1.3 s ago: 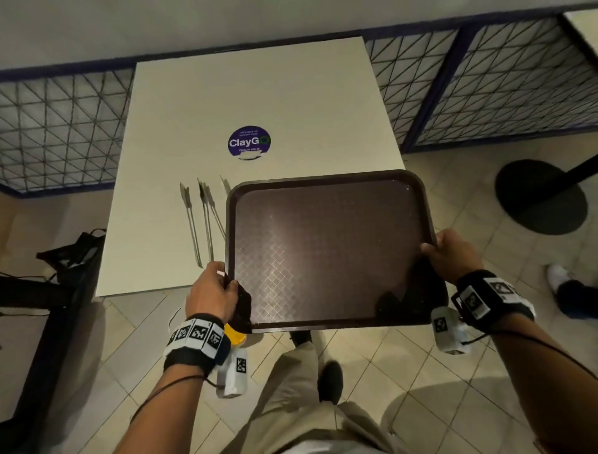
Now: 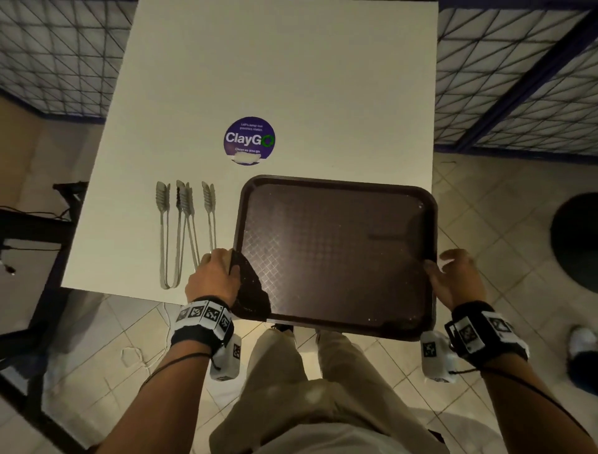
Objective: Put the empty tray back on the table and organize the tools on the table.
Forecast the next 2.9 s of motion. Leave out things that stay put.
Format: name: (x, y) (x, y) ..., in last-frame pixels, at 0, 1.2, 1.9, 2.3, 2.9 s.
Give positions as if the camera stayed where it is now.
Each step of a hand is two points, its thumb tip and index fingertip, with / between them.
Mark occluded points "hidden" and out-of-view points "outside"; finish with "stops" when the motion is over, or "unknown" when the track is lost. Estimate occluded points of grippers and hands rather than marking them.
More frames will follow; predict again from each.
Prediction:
metal tongs: (171, 234) (175, 229) (266, 242) (307, 248) (307, 249)
metal tongs: (202, 229) (204, 237) (313, 254) (349, 258) (349, 255)
left hand: (236, 265)/(227, 255) (156, 235)/(160, 230) (256, 251)/(255, 235) (299, 257)/(296, 239) (301, 256)/(292, 240)
right hand: (425, 260)/(439, 258) (202, 237)/(209, 230) (318, 254)/(322, 253) (357, 260)/(363, 259) (348, 255)/(358, 265)

